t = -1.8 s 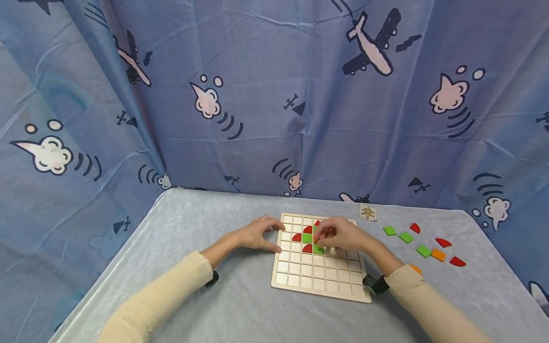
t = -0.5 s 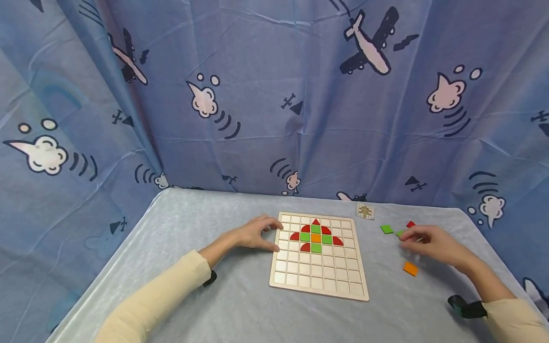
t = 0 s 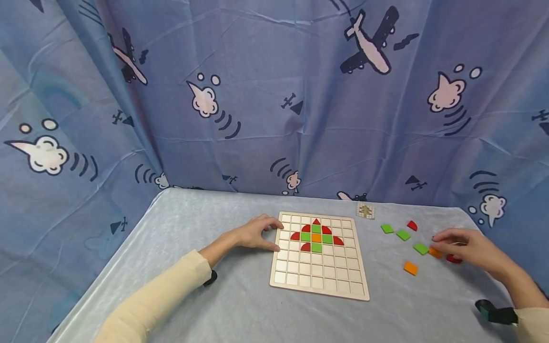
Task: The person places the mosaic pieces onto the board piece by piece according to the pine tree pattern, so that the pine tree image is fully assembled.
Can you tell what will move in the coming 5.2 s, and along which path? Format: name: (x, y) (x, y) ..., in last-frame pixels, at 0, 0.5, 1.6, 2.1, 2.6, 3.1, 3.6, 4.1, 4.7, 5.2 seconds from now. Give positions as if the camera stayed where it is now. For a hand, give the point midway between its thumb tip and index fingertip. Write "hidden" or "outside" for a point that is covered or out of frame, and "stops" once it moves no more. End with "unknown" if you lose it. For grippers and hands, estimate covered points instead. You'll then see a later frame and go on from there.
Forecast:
red quarter-circle mosaic piece: (454, 259) (452, 258) (452, 257) (449, 256) (440, 250) (422, 245) (393, 241) (365, 246) (345, 245) (334, 242)
right hand: (439, 243) (455, 251) (456, 257) (454, 257) (445, 252) (422, 246) (394, 242) (370, 242) (355, 242) (343, 241)

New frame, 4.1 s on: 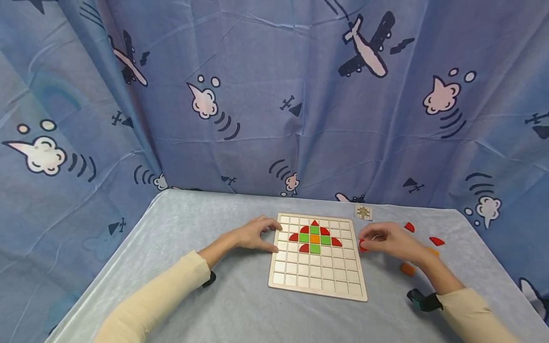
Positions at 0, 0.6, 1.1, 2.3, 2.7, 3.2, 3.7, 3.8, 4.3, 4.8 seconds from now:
red quarter-circle mosaic piece: (363, 247) (343, 245) (333, 243) (326, 241) (327, 249) stops
right hand: (368, 243) (353, 243) (341, 241) (332, 239) (332, 245) (331, 247) (332, 248) (332, 248) (334, 246) (365, 242)

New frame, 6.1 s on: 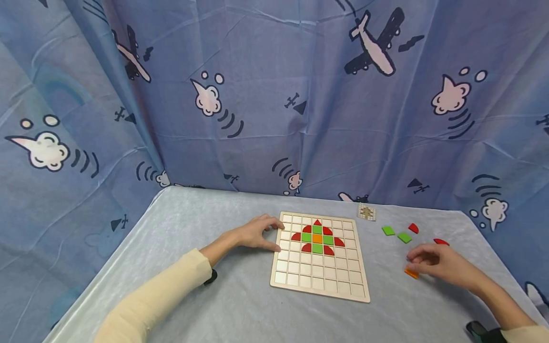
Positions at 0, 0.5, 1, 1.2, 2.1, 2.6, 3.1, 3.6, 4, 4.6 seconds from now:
orange square mosaic piece: (412, 272) (410, 268) (409, 264) (406, 260) (367, 246) (346, 252) (327, 254) (319, 258) stops
right hand: (415, 264) (414, 269) (413, 266) (408, 262) (372, 248) (353, 249) (335, 252) (327, 256) stops

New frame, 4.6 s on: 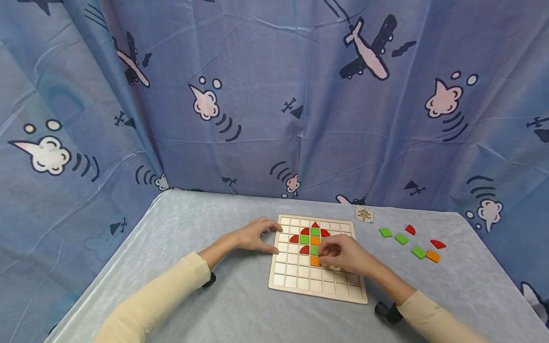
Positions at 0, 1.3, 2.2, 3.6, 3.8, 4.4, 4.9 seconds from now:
green square mosaic piece: (419, 252) (419, 252) (419, 252) (416, 248) (416, 247) (395, 244) (376, 251)
right hand: (328, 259) (389, 250) (426, 245) (422, 251) (421, 248) (401, 244) (384, 248)

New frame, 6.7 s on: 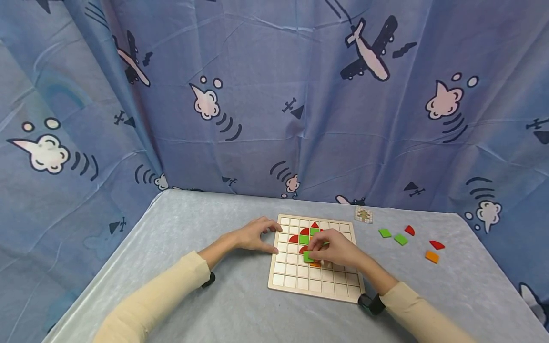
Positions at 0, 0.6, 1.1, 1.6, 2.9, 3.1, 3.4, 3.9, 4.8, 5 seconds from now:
right hand: (317, 255) (314, 256) (313, 257) (313, 257) (385, 241) (393, 239) (400, 236) (404, 238) stops

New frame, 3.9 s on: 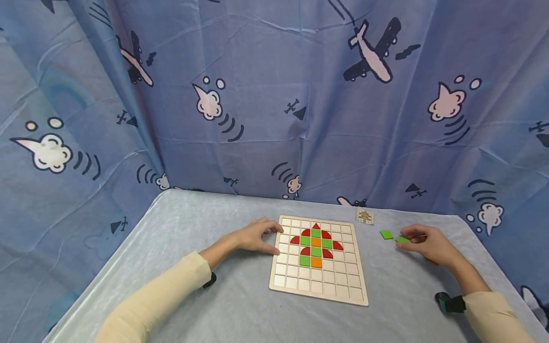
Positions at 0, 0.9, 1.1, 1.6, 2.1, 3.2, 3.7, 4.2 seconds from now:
green square mosaic piece: (402, 240) (404, 238) (403, 238) (390, 237) (366, 245) (336, 259) (329, 262) (328, 264)
right hand: (406, 239) (407, 239) (406, 239) (394, 237) (371, 243) (344, 257) (337, 261) (337, 263)

